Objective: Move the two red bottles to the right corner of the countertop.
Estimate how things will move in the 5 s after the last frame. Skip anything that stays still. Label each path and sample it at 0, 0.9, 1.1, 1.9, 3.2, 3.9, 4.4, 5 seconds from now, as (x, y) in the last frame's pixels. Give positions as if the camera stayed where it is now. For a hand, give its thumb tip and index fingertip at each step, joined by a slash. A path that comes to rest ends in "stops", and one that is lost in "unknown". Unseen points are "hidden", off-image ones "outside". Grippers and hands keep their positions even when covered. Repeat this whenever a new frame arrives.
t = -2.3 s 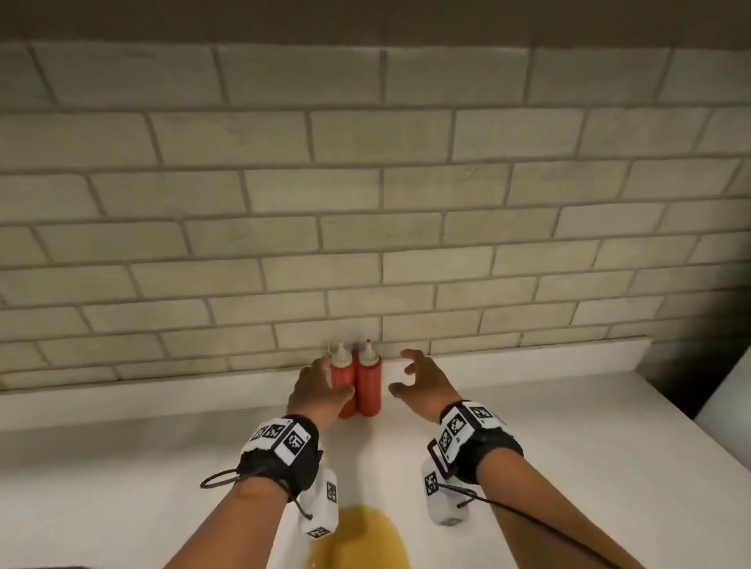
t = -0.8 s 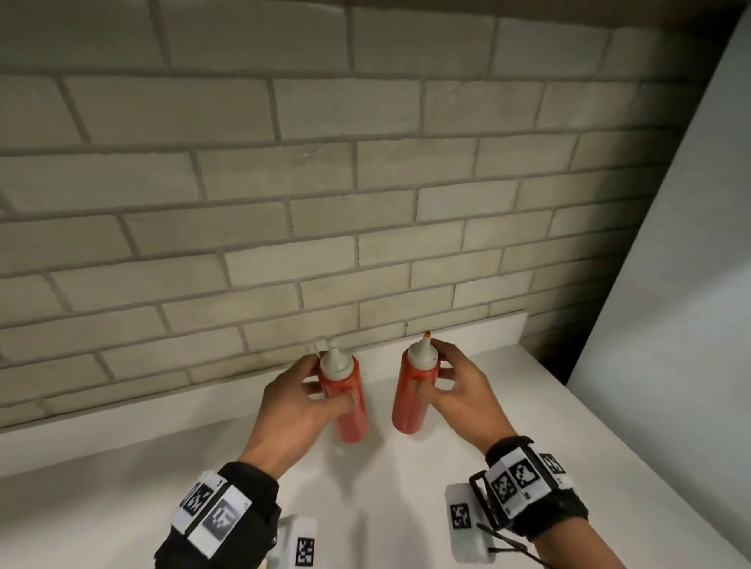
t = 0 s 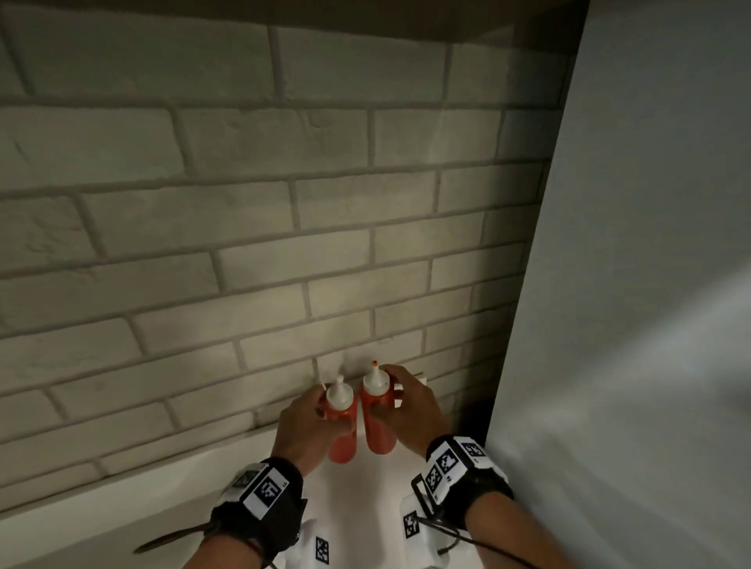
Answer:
red squeeze bottle: (378, 413) (372, 417) (372, 419) (364, 433) stops
right hand: (373, 405)/(372, 376) (364, 410)/(369, 377) (372, 439)/(392, 388) unknown

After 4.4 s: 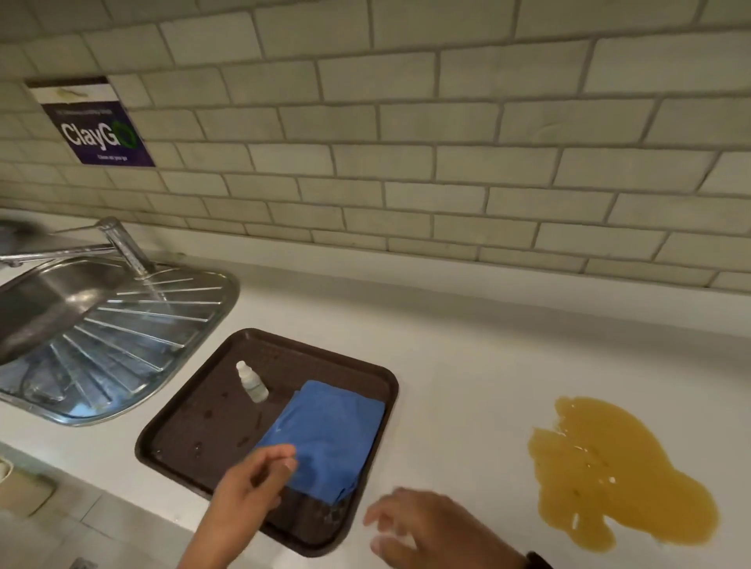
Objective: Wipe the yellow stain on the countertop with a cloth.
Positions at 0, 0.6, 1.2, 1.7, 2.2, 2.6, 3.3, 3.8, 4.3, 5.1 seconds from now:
small clear spray bottle: (252, 382) (251, 381) (256, 384) (295, 404) (406, 489) (468, 525) (486, 455) (509, 458) (562, 483) (595, 499)
blue cloth: (325, 439) (312, 440) (297, 447) (340, 461) (493, 554) outside outside outside outside outside

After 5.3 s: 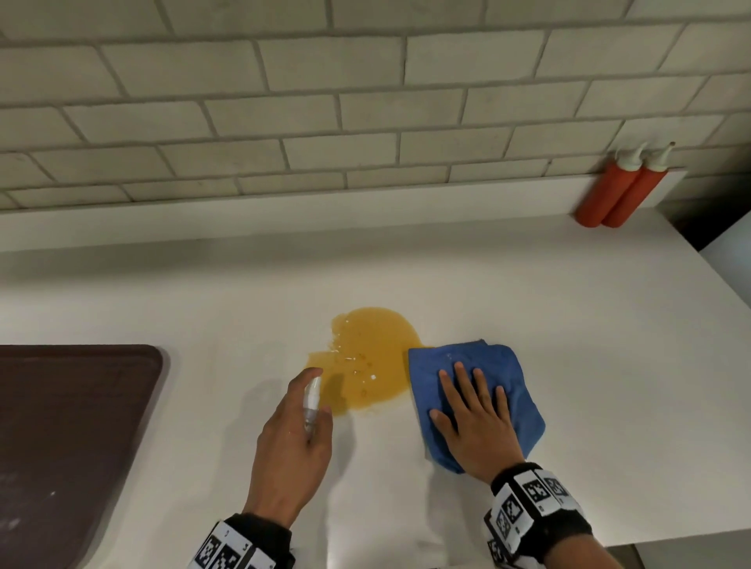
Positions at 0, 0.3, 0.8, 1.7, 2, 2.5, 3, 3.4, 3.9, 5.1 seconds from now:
small clear spray bottle: (311, 406) (291, 399) (246, 406) (257, 414) (245, 429) (234, 414) (237, 419) (203, 444) (208, 442) (336, 512)
blue cloth: (474, 402) (450, 352) (361, 340) (462, 377) (417, 318) (335, 380) (446, 360) (325, 353) (397, 429) (535, 467)
left hand: (328, 408)/(324, 370) (305, 403)/(303, 369) (260, 402)/(258, 369) (276, 413)/(275, 379) (262, 427)/(261, 391) (251, 411)/(249, 377) (255, 417)/(253, 382) (224, 441)/(221, 404) (229, 439)/(229, 402) (358, 510)/(360, 471)
right hand: (436, 407)/(444, 377) (409, 356)/(423, 326) (323, 354)/(333, 325) (422, 380)/(436, 348) (381, 323)/(389, 298) (304, 414)/(308, 387) (404, 365)/(418, 334) (285, 371)/(293, 341) (359, 446)/(374, 404) (489, 472)/(500, 425)

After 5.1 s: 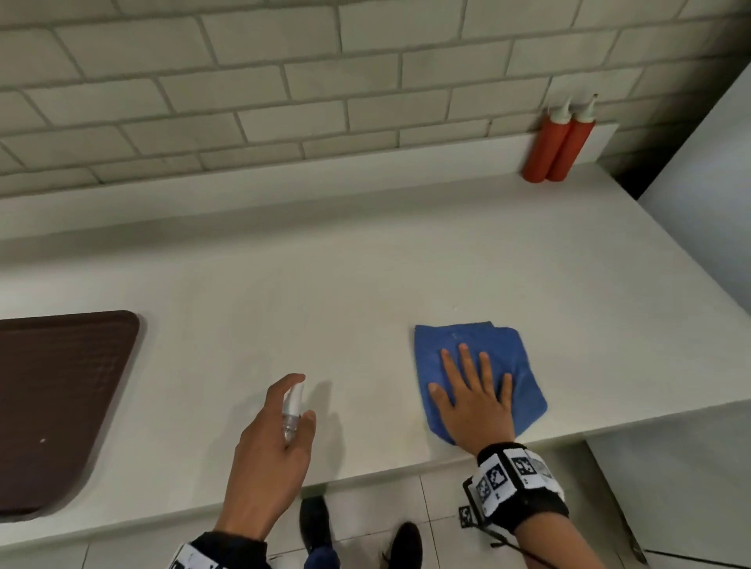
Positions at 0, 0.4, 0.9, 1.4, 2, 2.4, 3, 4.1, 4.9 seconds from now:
small clear spray bottle: (291, 412) (279, 392) (210, 358) (145, 344) (122, 371) (171, 379) (184, 441) (158, 461) (287, 280)
blue cloth: (476, 380) (494, 316) (311, 331) (316, 268) (254, 365) (359, 326) (390, 392) (336, 425) (391, 356)
left hand: (312, 412)/(311, 378) (299, 392)/(297, 358) (230, 357)/(227, 326) (168, 343)/(163, 312) (146, 368)/(140, 338) (193, 374)/(190, 346) (204, 433)/(200, 408) (183, 453)/(176, 418) (289, 285)/(295, 261)
right hand: (436, 386)/(448, 351) (448, 314)/(463, 293) (274, 366)/(282, 345) (277, 279)/(290, 256) (230, 418)/(223, 386) (319, 342)/(334, 316) (350, 426)/(356, 400) (291, 476)/(299, 433) (338, 363)/(359, 337)

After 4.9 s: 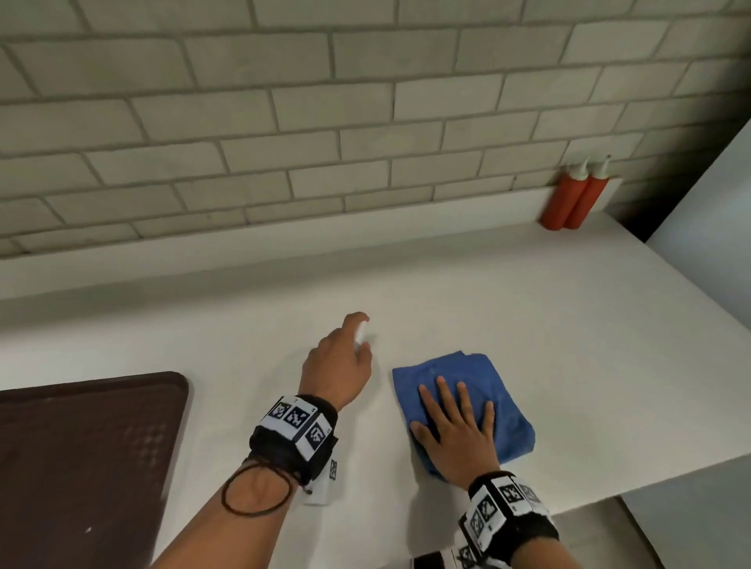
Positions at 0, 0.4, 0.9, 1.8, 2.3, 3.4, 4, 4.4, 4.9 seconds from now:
small clear spray bottle: (360, 337) (357, 298) (311, 396) (156, 551) (139, 552) (259, 420) (374, 357) (409, 392) (341, 454)
blue cloth: (462, 409) (452, 333) (389, 340) (277, 377) (315, 435) (392, 363) (486, 348) (496, 338) (439, 450)
left hand: (364, 342)/(366, 317) (362, 302)/(358, 286) (325, 391)/(313, 363) (188, 531)/(171, 489) (172, 535)/(161, 495) (279, 415)/(269, 383) (385, 356)/(382, 329) (413, 398)/(413, 378) (359, 450)/(362, 416)
right hand: (413, 421)/(421, 389) (415, 344)/(417, 319) (362, 372)/(353, 349) (230, 429)/(240, 392) (288, 476)/(285, 453) (362, 389)/(360, 371) (453, 360)/(447, 335) (461, 350)/(461, 325) (413, 507)/(401, 464)

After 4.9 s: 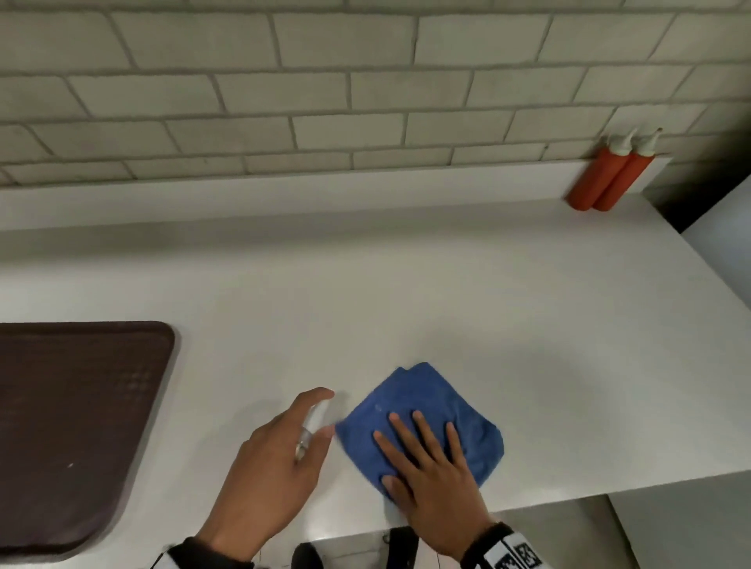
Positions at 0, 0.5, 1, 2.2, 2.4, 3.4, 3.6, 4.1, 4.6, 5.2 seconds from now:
small clear spray bottle: (311, 429) (202, 479) (114, 531) (197, 496) (152, 436) (106, 354) (120, 368) (246, 413) (241, 454) (97, 480)
blue cloth: (420, 431) (345, 411) (443, 412) (423, 420) (420, 366) (246, 376) (290, 383) (429, 408) (470, 379) (277, 453)
left hand: (331, 427)/(338, 393) (231, 475)/(237, 437) (156, 522)/(158, 490) (224, 492)/(226, 443) (177, 446)/(172, 392) (126, 356)/(123, 313) (139, 378)/(135, 331) (262, 424)/(265, 372) (257, 466)/(262, 407) (120, 488)/(120, 430)
right hand: (385, 483)/(380, 440) (302, 462)/(306, 423) (398, 427)/(417, 382) (377, 446)/(380, 407) (372, 384)/(383, 346) (216, 445)/(206, 407) (264, 426)/(258, 404) (400, 440)/(395, 414) (425, 400)/(427, 361) (242, 513)/(240, 480)

